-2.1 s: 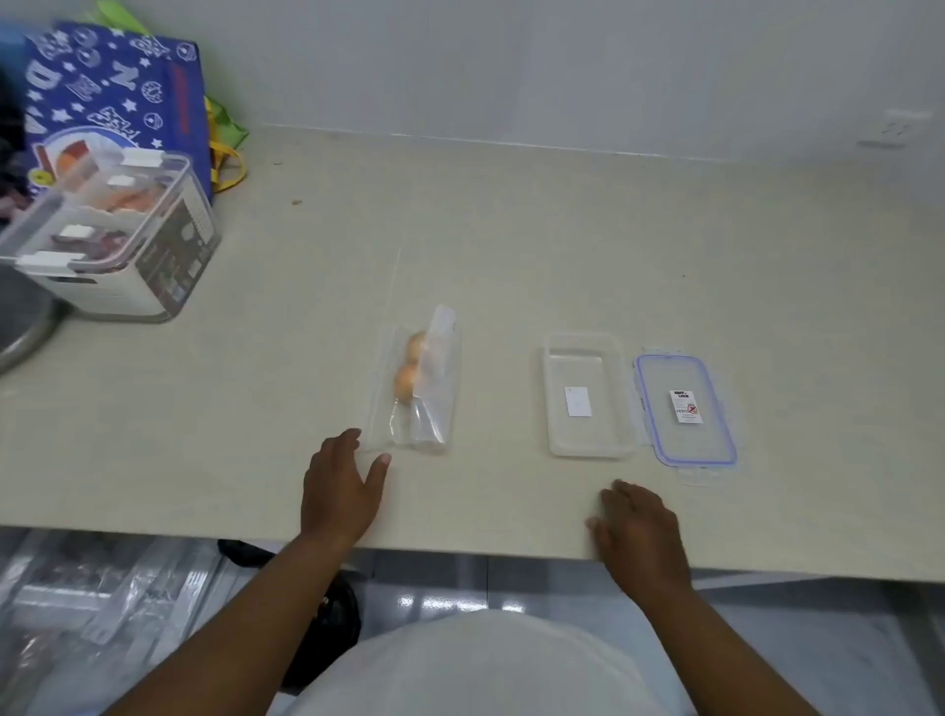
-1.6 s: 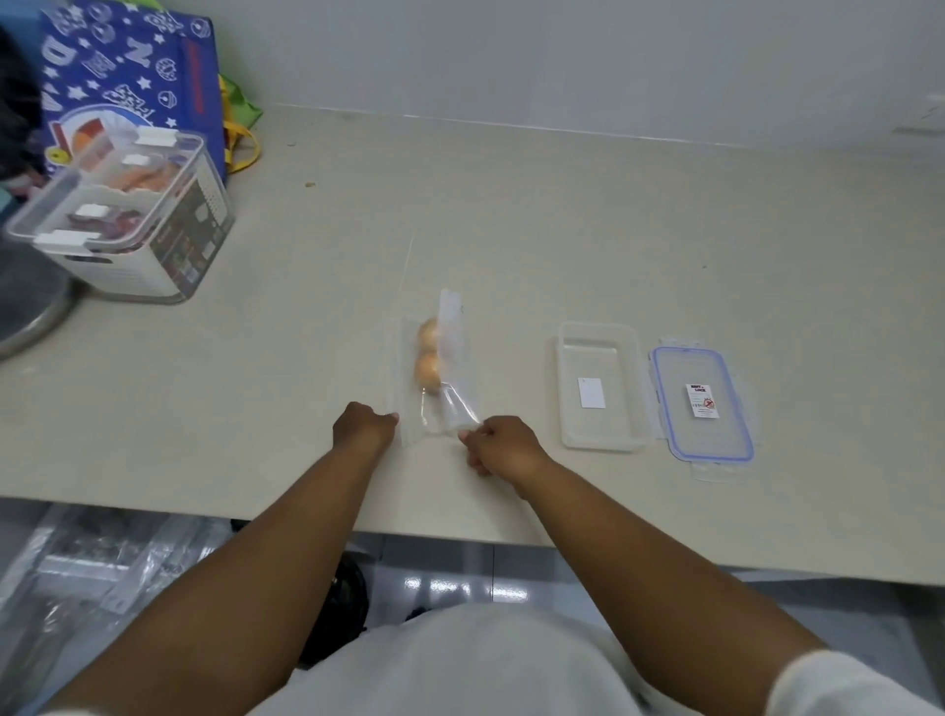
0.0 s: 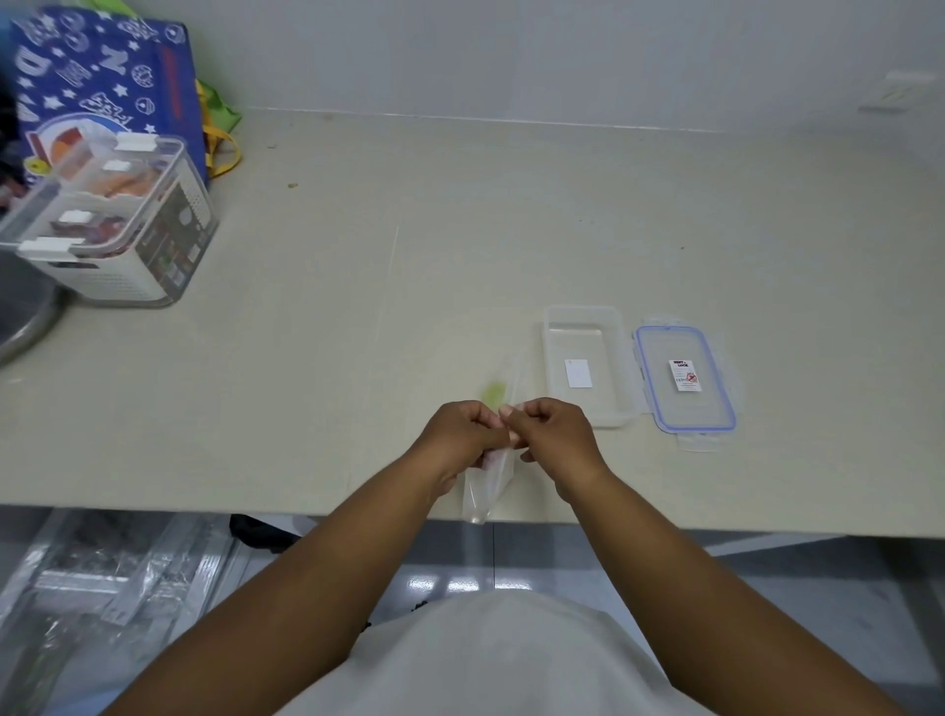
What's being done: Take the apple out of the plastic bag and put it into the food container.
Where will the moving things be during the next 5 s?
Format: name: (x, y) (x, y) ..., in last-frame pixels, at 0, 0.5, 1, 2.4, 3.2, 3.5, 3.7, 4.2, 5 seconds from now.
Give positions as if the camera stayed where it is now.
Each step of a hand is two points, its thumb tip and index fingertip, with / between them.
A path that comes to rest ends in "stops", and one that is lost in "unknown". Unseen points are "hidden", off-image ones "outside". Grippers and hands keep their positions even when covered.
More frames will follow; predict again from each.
clear plastic bag: (490, 458) (492, 451) (492, 440) (488, 446) (503, 440) (500, 440) (488, 448) (489, 455) (505, 427)
orange-yellow apple: (496, 434) (493, 438) (491, 441) (506, 400) (579, 389) (592, 396) (600, 401) stops
green and red apple: (495, 394) (494, 398) (494, 401) (486, 396) (503, 400) (502, 399) (494, 392) (489, 432) (586, 333)
left hand: (514, 436)/(500, 433) (490, 406)/(488, 422) (432, 395)/(426, 407) (459, 418)/(446, 415) (470, 424)/(458, 419) (467, 420)/(457, 418) (467, 415)/(457, 415) (467, 418)/(457, 415) (462, 410)/(458, 412)
right hand: (508, 411)/(512, 422) (513, 419)/(513, 437) (565, 418)/(566, 435) (501, 420)/(496, 370) (581, 395)/(579, 381) (549, 374)/(550, 354) (491, 421)/(489, 402) (503, 440)/(492, 415) (588, 357)/(582, 318)

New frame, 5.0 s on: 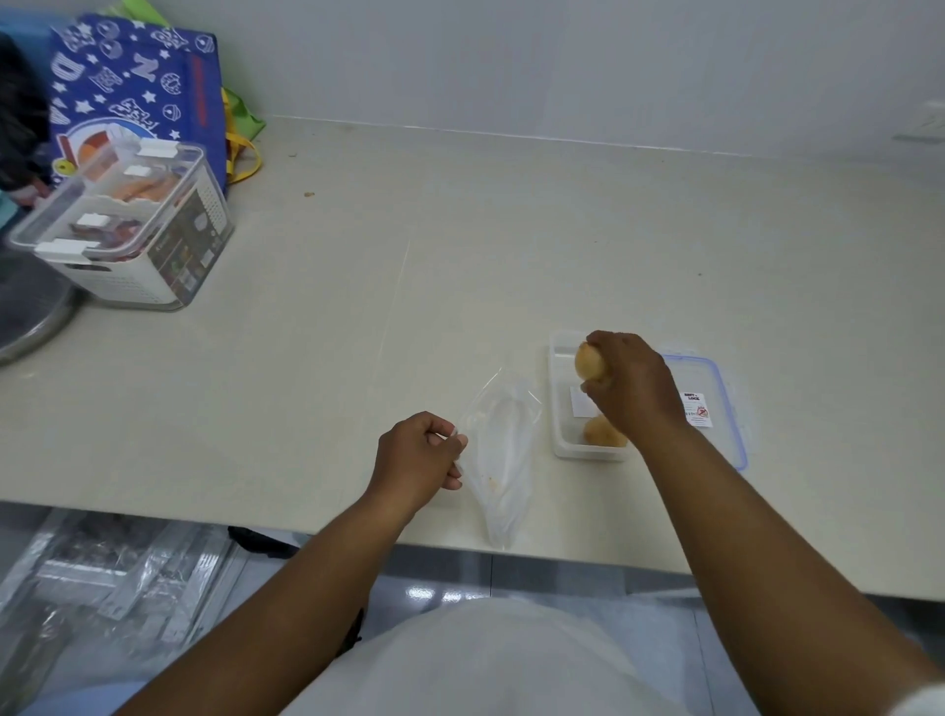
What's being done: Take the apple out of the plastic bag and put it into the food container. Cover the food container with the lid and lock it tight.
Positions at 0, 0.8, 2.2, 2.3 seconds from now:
clear plastic bag: (501, 458) (502, 458) (408, 389) (403, 379)
left hand: (457, 437)/(454, 439) (459, 439)/(458, 444) (356, 439)/(370, 405) (350, 428)/(366, 395)
right hand: (593, 388)/(588, 347) (531, 427)/(533, 399) (418, 451)/(424, 399) (412, 441)/(419, 391)

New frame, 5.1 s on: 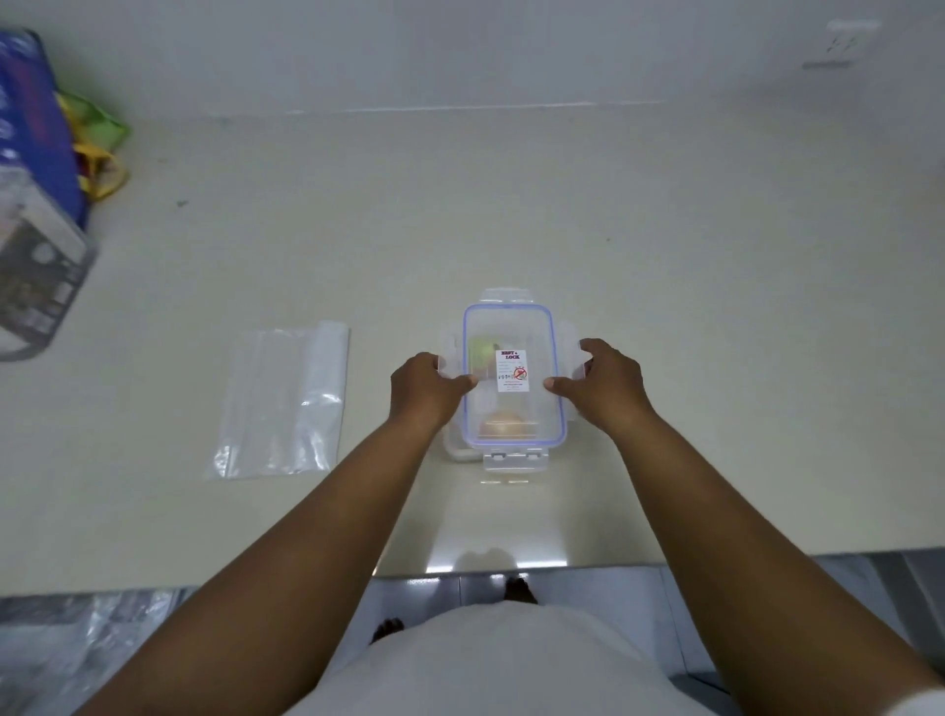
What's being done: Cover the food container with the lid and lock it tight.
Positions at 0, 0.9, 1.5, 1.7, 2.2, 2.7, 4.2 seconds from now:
orange-yellow apple: (505, 428) (505, 428) (505, 428) (505, 428) (505, 428) (505, 428) (485, 414)
green and red apple: (486, 359) (486, 359) (486, 359) (486, 359) (486, 359) (486, 359) (413, 404)
clear food container: (499, 399) (499, 399) (499, 399) (499, 399) (499, 399) (499, 399) (450, 418)
blue-rimmed clear lid: (512, 375) (487, 385) (487, 384) (488, 385) (488, 385) (485, 387) (451, 409)
left hand: (475, 374)/(441, 366) (455, 391)/(428, 385) (467, 388)/(442, 390) (465, 387)/(441, 390) (465, 384)/(442, 387) (463, 388)/(439, 400) (395, 407)/(359, 400)
right hand: (545, 379)/(581, 344) (518, 387)/(536, 369) (509, 385)/(533, 391) (512, 384)/(530, 388) (512, 382)/(528, 389) (507, 397)/(536, 405) (480, 375)/(496, 355)

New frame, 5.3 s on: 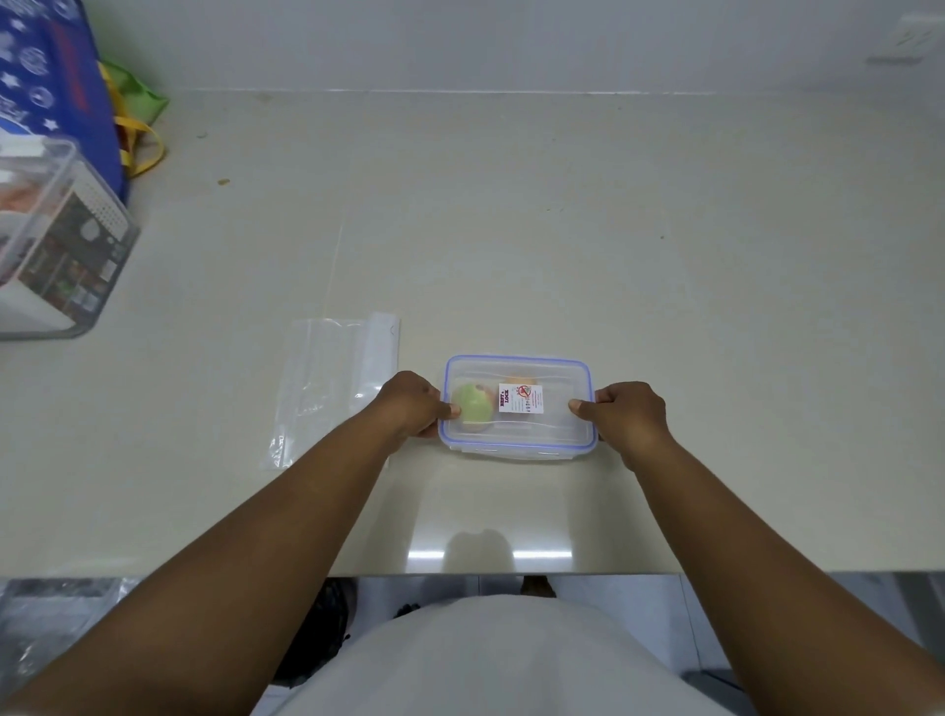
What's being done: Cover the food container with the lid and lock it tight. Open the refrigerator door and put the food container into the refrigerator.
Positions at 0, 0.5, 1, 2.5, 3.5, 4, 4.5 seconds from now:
left hand: (454, 415)/(429, 410) (458, 412)/(435, 409) (457, 412)/(442, 416) outside outside outside unknown

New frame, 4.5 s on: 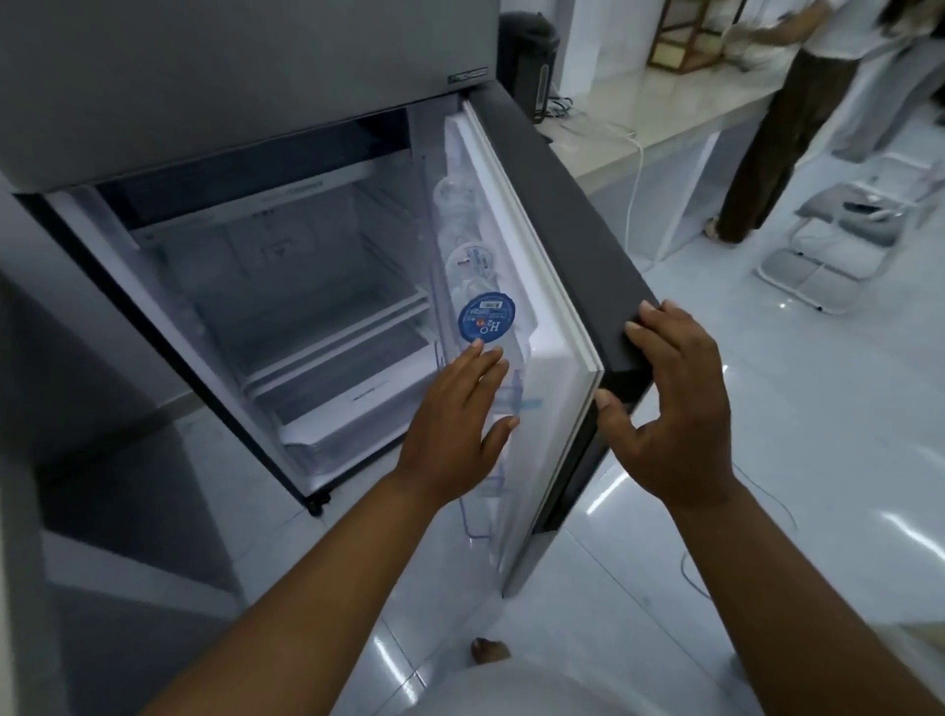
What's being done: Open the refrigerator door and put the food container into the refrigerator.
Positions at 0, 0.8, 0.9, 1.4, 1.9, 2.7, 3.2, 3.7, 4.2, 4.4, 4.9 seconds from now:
orange-yellow apple: hidden hidden hidden outside outside outside (22, 615) (288, 395) (338, 353) (334, 328) (321, 312)
green and red apple: hidden hidden hidden outside outside outside outside (255, 424) (304, 360) (297, 338) (286, 323)
clear food container: hidden hidden hidden outside outside outside (28, 626) (288, 403) (327, 349) (317, 326) (307, 313)
blue-rimmed clear lid: hidden hidden hidden outside outside outside (24, 619) (287, 400) (326, 345) (315, 322) (304, 308)
gray refrigerator door: (532, 340) (593, 324) (544, 386) stops
left hand: (513, 412)/(498, 358) (570, 420)/(551, 361) (523, 425)/(500, 376) (180, 673)/(131, 669) outside outside outside (257, 440)/(249, 423) (300, 373)/(293, 364) (291, 350)/(288, 341) (280, 332)/(271, 335)
right hand: (601, 380)/(635, 328) (648, 359)/(667, 315) (556, 389)/(560, 346) (214, 620)/(186, 586) outside outside (112, 535)/(110, 539) (334, 369)/(333, 374) (361, 338)/(360, 336) (348, 315)/(345, 316) (337, 307)/(338, 303)

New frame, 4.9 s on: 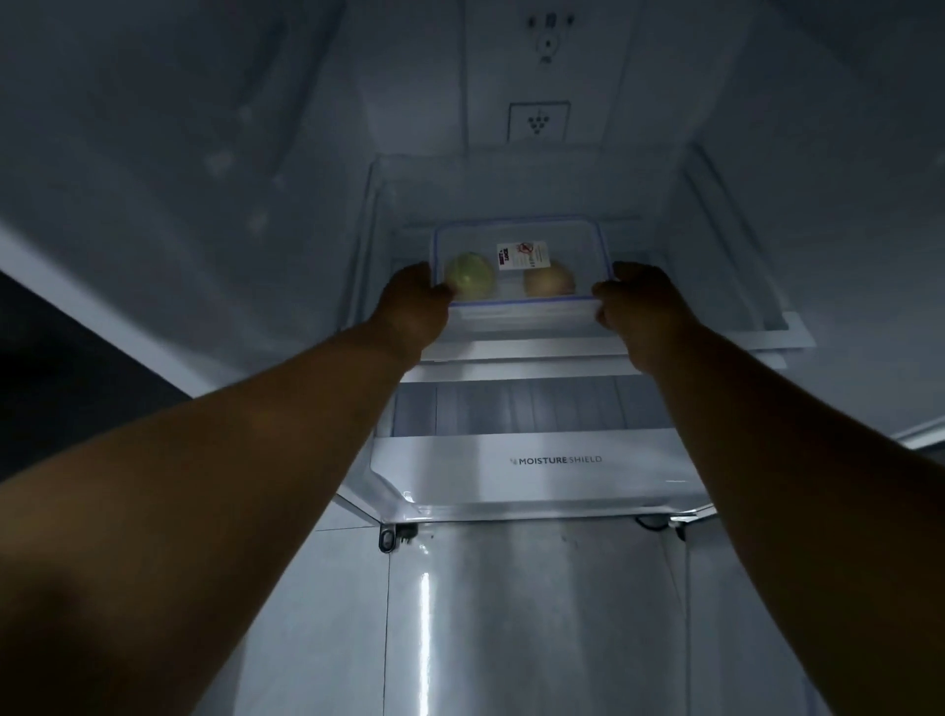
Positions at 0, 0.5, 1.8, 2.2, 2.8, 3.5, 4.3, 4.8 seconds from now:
orange-yellow apple: (549, 282) (520, 298) (528, 293) (528, 293) (528, 293) (528, 293) hidden hidden
green and red apple: (470, 275) (467, 289) (462, 301) (462, 301) (462, 301) (462, 301) hidden hidden
clear food container: (521, 273) (517, 286) (509, 295) (509, 295) (509, 295) (509, 295) hidden hidden
blue-rimmed clear lid: (521, 258) (517, 270) (516, 277) (516, 277) (516, 277) (516, 277) hidden hidden
left hand: (450, 289)/(435, 282) (443, 287)/(416, 288) unknown
right hand: (592, 289)/(595, 277) (595, 297)/(614, 291) unknown

